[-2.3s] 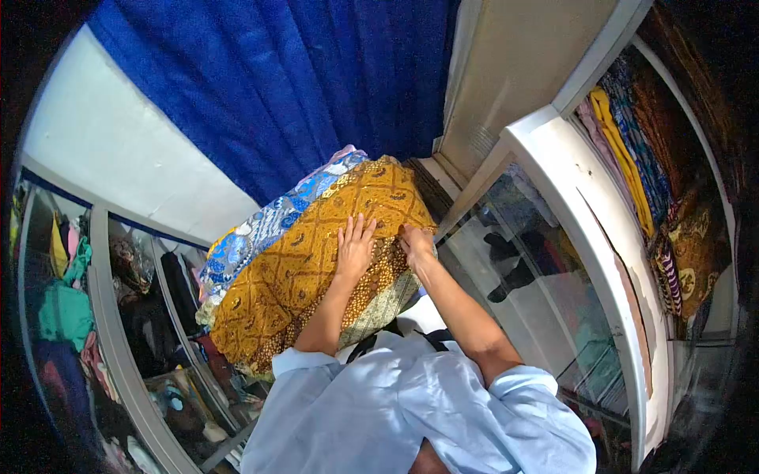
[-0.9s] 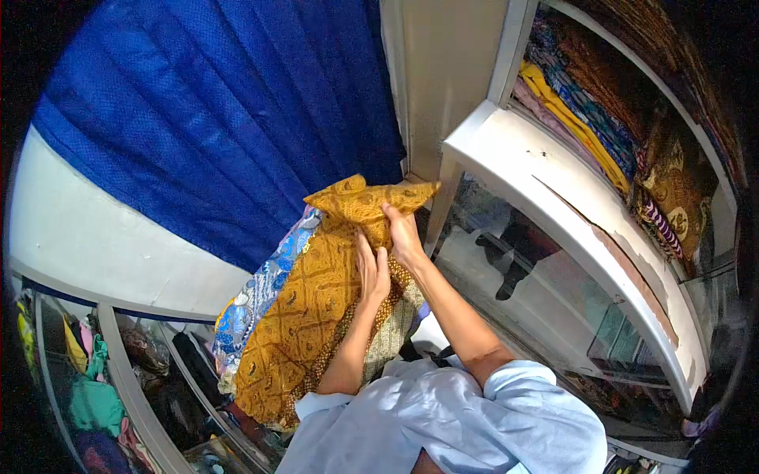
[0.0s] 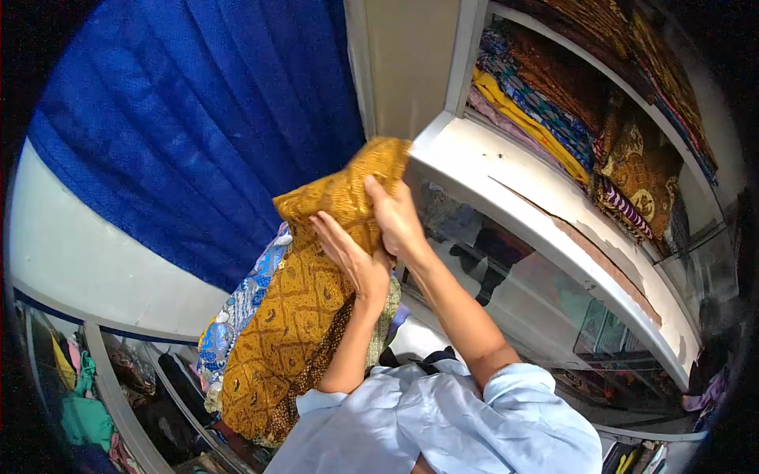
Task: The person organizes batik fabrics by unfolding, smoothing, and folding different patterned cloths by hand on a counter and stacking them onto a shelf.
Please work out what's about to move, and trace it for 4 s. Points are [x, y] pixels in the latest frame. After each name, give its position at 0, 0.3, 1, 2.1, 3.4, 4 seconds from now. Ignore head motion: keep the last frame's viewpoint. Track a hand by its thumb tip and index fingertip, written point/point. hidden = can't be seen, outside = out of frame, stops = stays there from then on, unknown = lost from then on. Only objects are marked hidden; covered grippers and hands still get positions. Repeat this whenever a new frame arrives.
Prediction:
mustard diamond-patterned batik cloth: [311, 278] [285, 254] [388, 212] [482, 198] [511, 214] [508, 184]
left hand: [375, 239]/[320, 212] [323, 218]/[275, 195] [473, 64]/[455, 8] [575, 216]/[566, 181] [475, 161]/[481, 142] [484, 117]/[500, 118]
right hand: [367, 175]/[358, 173] [316, 123]/[312, 94] outside [506, 280]/[513, 262] [564, 171]/[529, 174] [531, 249]/[603, 193]

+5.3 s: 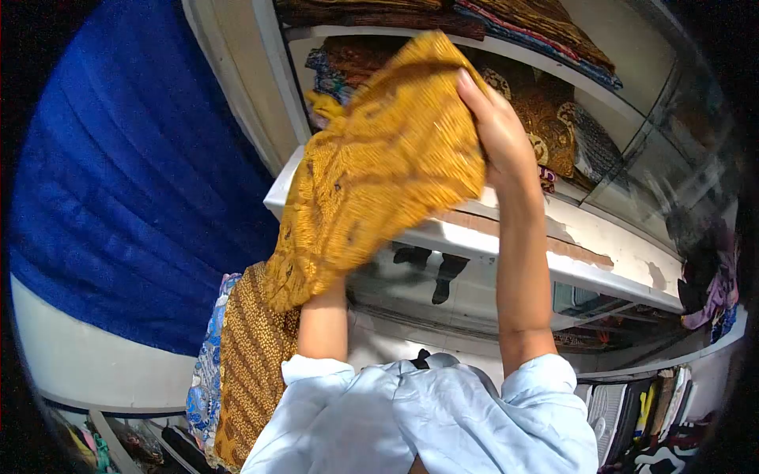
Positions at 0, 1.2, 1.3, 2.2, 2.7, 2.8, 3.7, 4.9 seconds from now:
mustard diamond-patterned batik cloth: [374, 166] [386, 209] [388, 208] [408, 207] [398, 201] [394, 206] [372, 195] [480, 208]
left hand: [334, 171]/[352, 162] [362, 189]/[360, 163] [399, 203]/[386, 177] [391, 191]/[378, 164] [319, 183]/[308, 167] [299, 185]/[285, 169] [247, 114]/[249, 107] [462, 181]/[456, 140]
right hand: [463, 72]/[438, 83] [399, 202]/[415, 173] [401, 202]/[417, 174] [441, 226]/[457, 193] [402, 251]/[387, 212] [403, 249]/[385, 212] [318, 276]/[322, 244] [511, 252]/[516, 223]

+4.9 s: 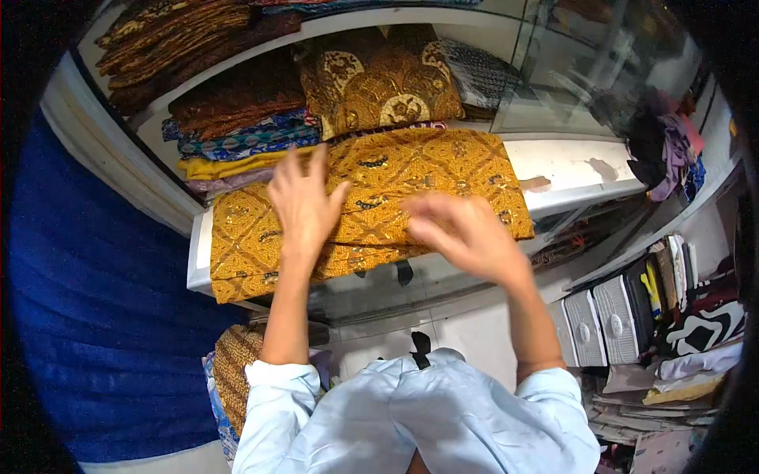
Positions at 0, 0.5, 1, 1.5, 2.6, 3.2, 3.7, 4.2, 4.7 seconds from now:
mustard diamond-patterned batik cloth: [368, 204] [374, 213] [379, 212] [390, 214] [365, 220] [366, 209] [362, 219] [339, 229] [310, 228]
left hand: [344, 182]/[319, 144] [384, 213]/[360, 173] [402, 212]/[373, 174] [394, 204]/[369, 174] [316, 194]/[285, 176] [299, 157]/[280, 140] [290, 193]/[284, 176] [279, 232]/[264, 211] [321, 248]/[300, 218]
right hand: [412, 240]/[409, 203] [466, 176]/[487, 151] [467, 164]/[484, 143] [472, 176]/[484, 150] [443, 190]/[454, 150] [360, 296]/[345, 276] [309, 260]/[305, 198] [274, 207]/[279, 180] [196, 215]/[196, 187]

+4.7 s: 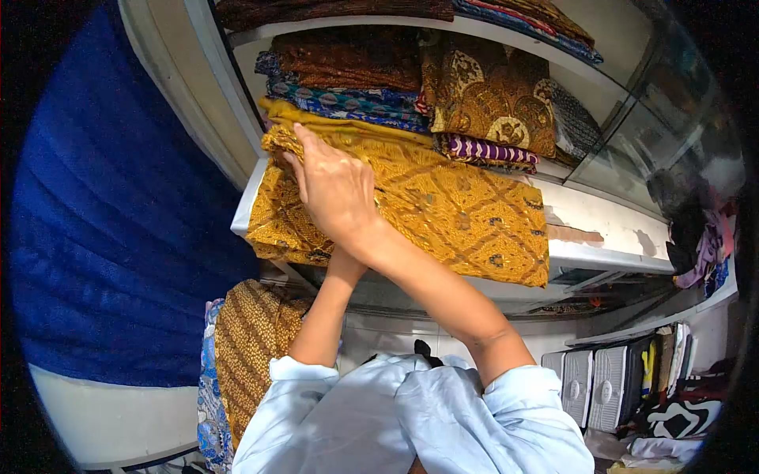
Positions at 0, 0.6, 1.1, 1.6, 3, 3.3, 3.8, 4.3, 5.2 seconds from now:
mustard diamond-patterned batik cloth: [397, 211] [394, 219] [392, 219] [406, 220] [433, 217] [452, 220] [491, 225] [438, 218] [414, 215]
left hand: [389, 233]/[376, 197] [387, 257]/[370, 248] [333, 191]/[324, 164] [343, 186]/[327, 163] [493, 217]/[492, 185] [517, 223]/[514, 188] [510, 227]/[508, 194] [490, 250]/[487, 217] [454, 265]/[452, 231]
right hand: [292, 154]/[302, 126] [312, 181]/[334, 167] [367, 210]/[391, 174] [445, 211]/[464, 183] [543, 218]/[565, 208] [571, 218]/[582, 218] [587, 181]/[595, 169] [428, 156]/[436, 131] [363, 163]/[377, 155]

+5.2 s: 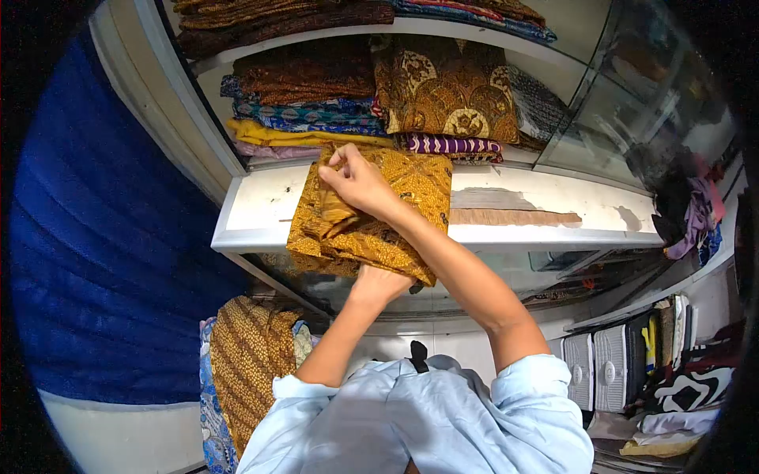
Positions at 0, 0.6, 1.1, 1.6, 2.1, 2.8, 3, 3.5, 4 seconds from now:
mustard diamond-patterned batik cloth: [377, 216] [366, 217] [365, 218] [367, 215] [364, 212] outside outside outside outside
left hand: [424, 261]/[419, 227] [336, 191]/[319, 165] [354, 209]/[359, 182] [330, 198]/[292, 186] [329, 200]/[300, 181] outside outside outside outside
right hand: [322, 171]/[336, 163] [382, 197]/[400, 158] [375, 215]/[376, 185] [425, 208]/[455, 198] [419, 204]/[445, 193] outside outside outside outside

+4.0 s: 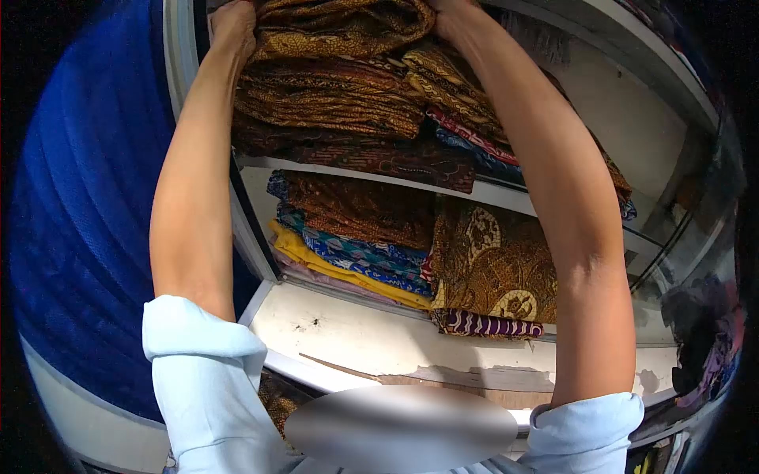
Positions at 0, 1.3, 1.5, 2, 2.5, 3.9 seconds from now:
mustard diamond-patterned batik cloth: [338, 26] [331, 35] [334, 37] [328, 32] [280, 90] hidden
left hand: outside [329, 33]/[315, 15] [328, 39]/[319, 17] [320, 50]/[318, 21] [283, 115]/[264, 63] outside
right hand: outside [339, 49]/[355, 26] [341, 60]/[356, 34] [348, 75]/[356, 36] [317, 84]/[332, 23] unknown

